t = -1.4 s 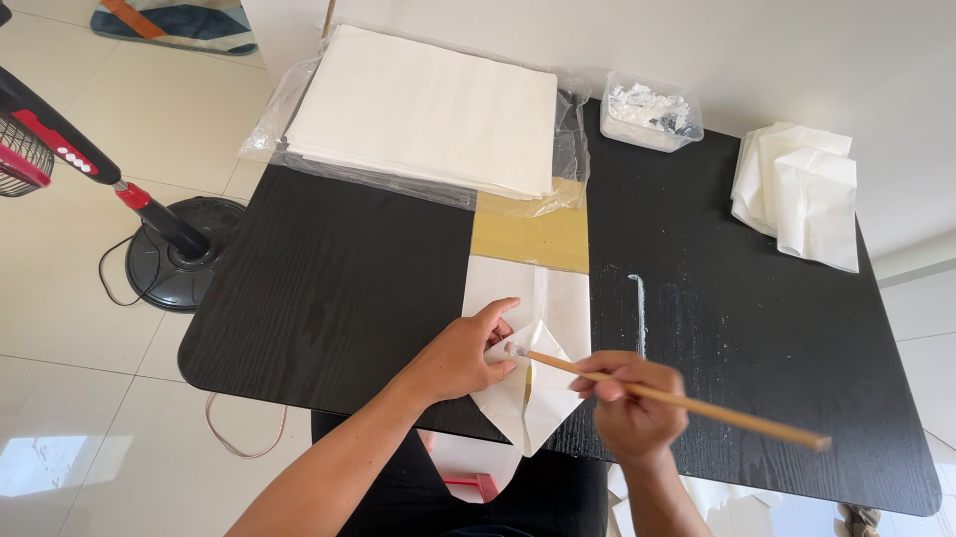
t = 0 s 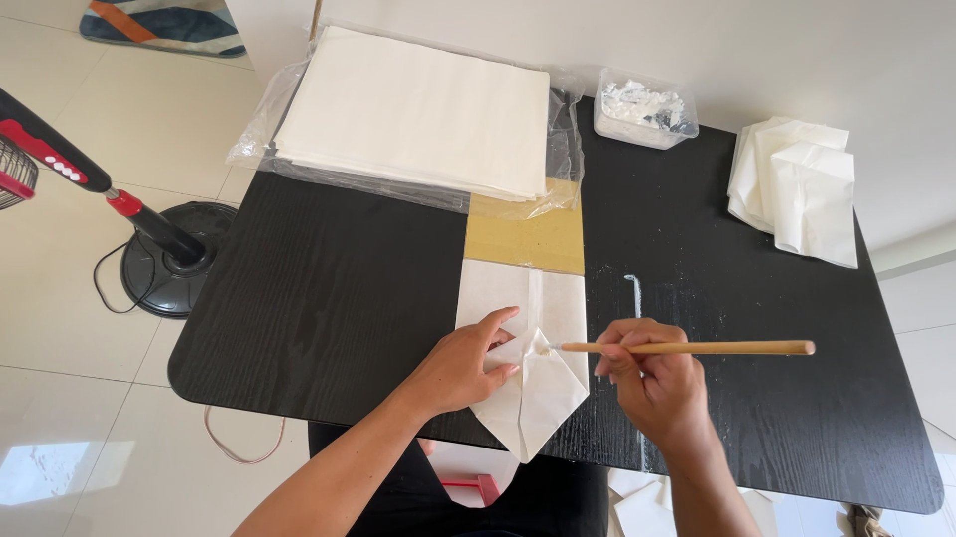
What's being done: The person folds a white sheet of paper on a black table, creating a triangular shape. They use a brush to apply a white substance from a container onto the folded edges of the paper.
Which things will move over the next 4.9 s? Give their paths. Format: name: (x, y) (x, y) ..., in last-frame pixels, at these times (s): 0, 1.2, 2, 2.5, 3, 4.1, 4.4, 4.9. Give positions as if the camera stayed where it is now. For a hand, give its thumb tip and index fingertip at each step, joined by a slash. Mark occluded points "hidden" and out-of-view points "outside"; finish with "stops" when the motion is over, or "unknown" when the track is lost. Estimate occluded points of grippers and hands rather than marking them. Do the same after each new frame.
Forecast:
long wooden brush: (675, 348) (678, 344) (692, 353) (680, 346) (675, 361) (676, 366) (678, 371) (681, 385)
left hand: (516, 373)/(517, 312) (509, 373)/(513, 312) (508, 373)/(511, 313) (510, 372)/(511, 311) (514, 375)/(509, 306) (516, 377)/(501, 293) stops
right hand: (613, 343)/(632, 343) (592, 330)/(623, 332) (604, 336)/(632, 335) (597, 337)/(626, 342) (598, 349)/(621, 352) (628, 352)/(626, 351) (623, 348)/(624, 349) (617, 361)/(623, 350)

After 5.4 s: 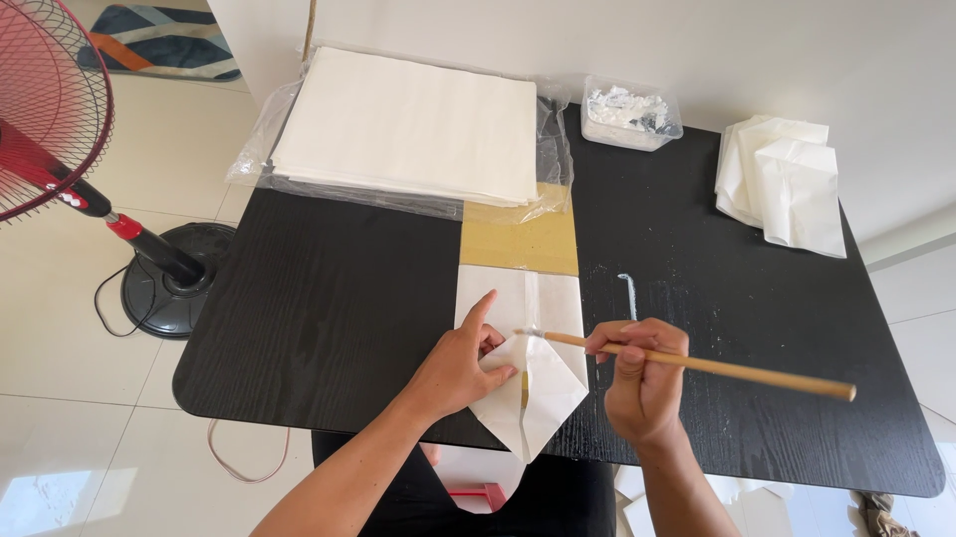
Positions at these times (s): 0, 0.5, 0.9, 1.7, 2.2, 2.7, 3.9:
long wooden brush: (684, 361) (697, 350) (667, 334) (760, 141) (679, 126) (665, 142) (665, 142)
left hand: (517, 373)/(493, 291) (515, 371)/(496, 292) (508, 376)/(496, 299) (514, 368)/(504, 301) (510, 367)/(505, 308) (503, 366)/(504, 306) (497, 379)/(512, 340)
right hand: (632, 349)/(628, 336) (643, 346)/(629, 336) (624, 329)/(602, 320) (711, 140)/(718, 141) (662, 122)/(666, 125) (642, 233)/(673, 211) (548, 381)/(535, 367)

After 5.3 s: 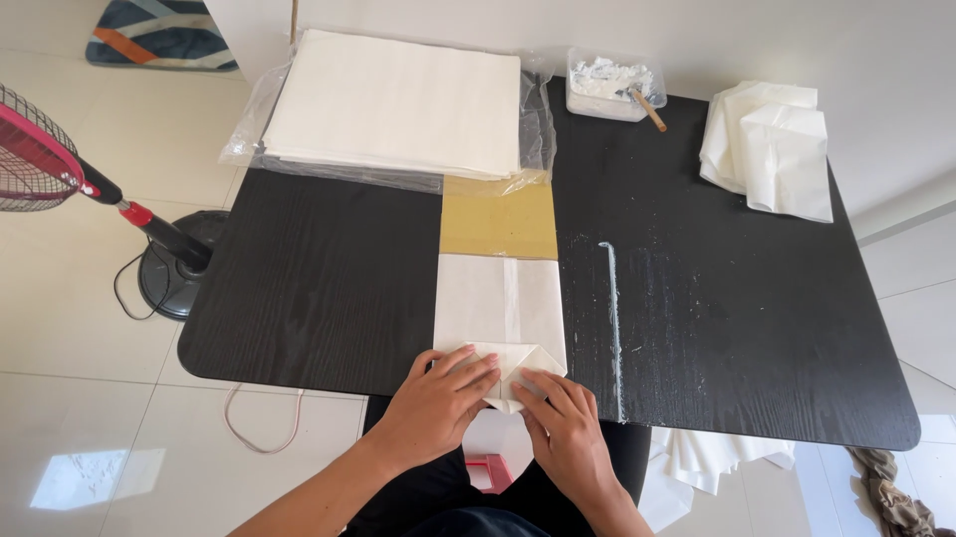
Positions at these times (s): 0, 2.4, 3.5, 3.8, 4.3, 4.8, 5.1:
long wooden brush: (648, 109) (659, 61) (725, 63) (737, 115) (698, 308) (663, 332) (647, 338)
left hand: (486, 400)/(498, 375) (502, 378)/(503, 362) (502, 397)/(477, 400) (505, 418)/(478, 409) (513, 414)/(504, 336) (517, 414)/(508, 345) (513, 410)/(507, 344)
right hand: (528, 408)/(515, 388) (659, 63)/(654, 67) (732, 62)/(724, 67) (791, 108)/(763, 115) (684, 312)/(676, 314) (635, 337)/(636, 347) (620, 346)/(618, 356)

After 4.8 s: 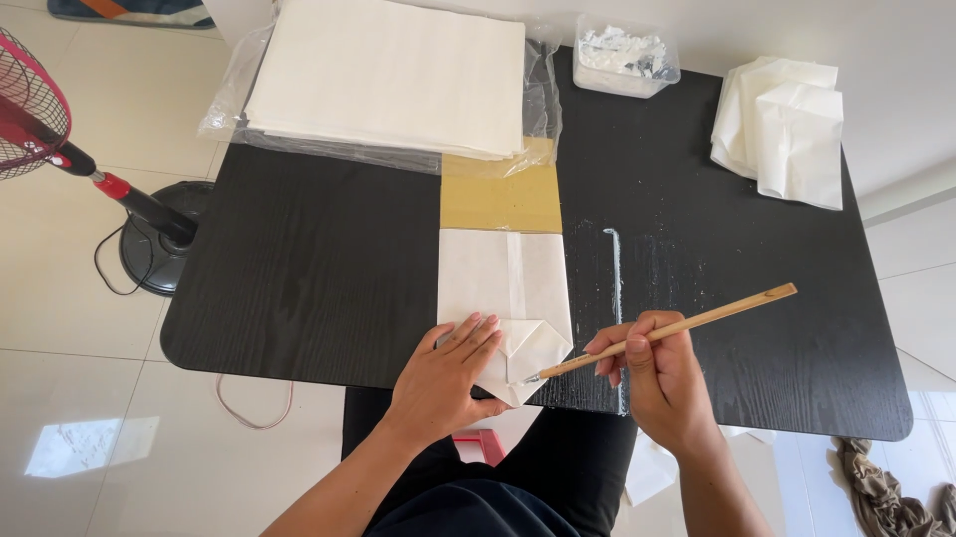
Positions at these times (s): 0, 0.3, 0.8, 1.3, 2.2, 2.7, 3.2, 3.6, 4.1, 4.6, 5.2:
long wooden brush: (662, 333) (645, 339) (654, 356) (680, 353) (671, 387) (674, 406) (669, 420) (696, 418) (651, 349) (665, 345) (625, 328)
right hand: (633, 335)/(633, 345) (617, 346)/(614, 354) (625, 363)/(623, 371) (632, 358)/(630, 360) (628, 398)/(619, 398) (621, 406)/(615, 405) (621, 423)/(614, 424) (658, 425)/(643, 423) (631, 350)/(620, 353) (642, 345)/(636, 348) (594, 335)/(590, 337)

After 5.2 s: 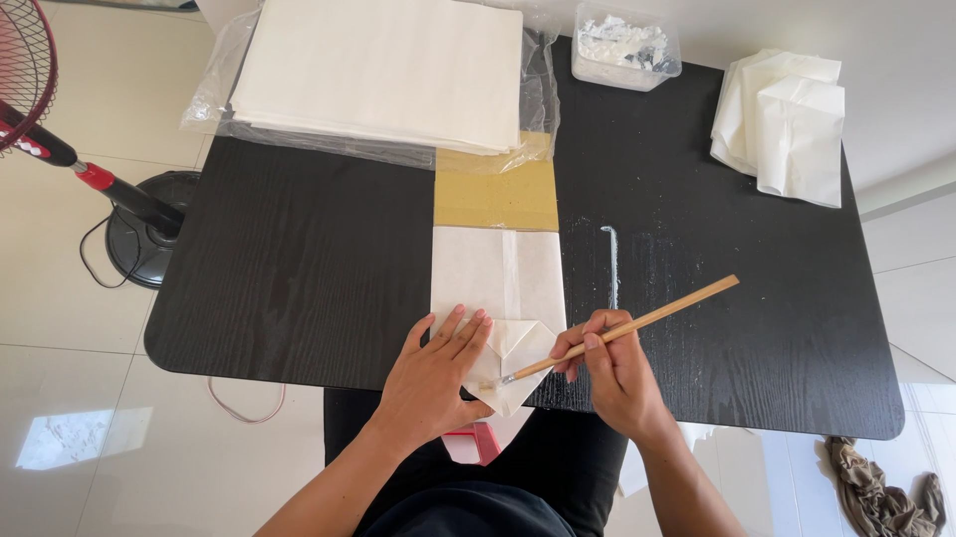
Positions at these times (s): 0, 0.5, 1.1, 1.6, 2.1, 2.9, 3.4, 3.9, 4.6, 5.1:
long wooden brush: (621, 330) (662, 331) (624, 336) (669, 341) (630, 351) (633, 378) (628, 372) (588, 386) (613, 384) (662, 404)
left hand: (492, 406)/(490, 321) (493, 402)/(493, 331) (494, 405)/(489, 324) (495, 407)/(488, 327) (497, 412)/(489, 326) (497, 410)/(489, 323) (494, 415)/(484, 323) (489, 406)/(469, 321) (502, 411)/(498, 327) (500, 416)/(486, 323)
right hand: (590, 337)/(586, 339) (631, 338)/(620, 342) (593, 342)/(587, 344) (635, 348)/(621, 355) (597, 357)/(592, 360) (586, 387)/(577, 377) (575, 375)/(554, 378) (547, 389)/(538, 383) (569, 386)/(561, 376) (609, 393)/(605, 384)

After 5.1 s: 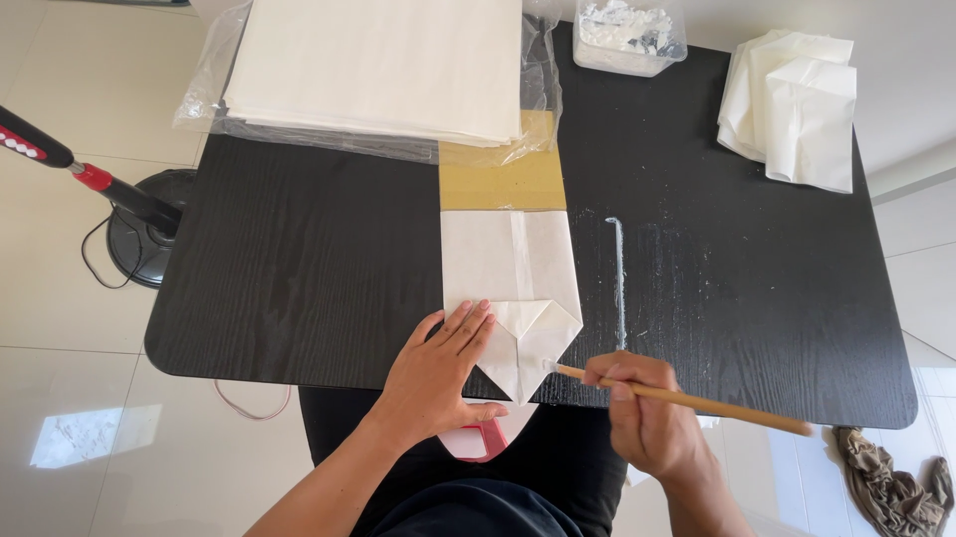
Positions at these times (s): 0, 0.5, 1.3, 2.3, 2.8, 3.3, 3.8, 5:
long wooden brush: (675, 397) (603, 369) (623, 372) (613, 365) (632, 397) (685, 403) (666, 409) (635, 503)
right hand: (621, 387)/(616, 377) (561, 372)/(554, 364) (577, 372)/(570, 367) (571, 366)/(562, 361) (586, 391)/(580, 384) (630, 396)/(619, 385) (613, 407)/(602, 396) (603, 498)/(607, 478)

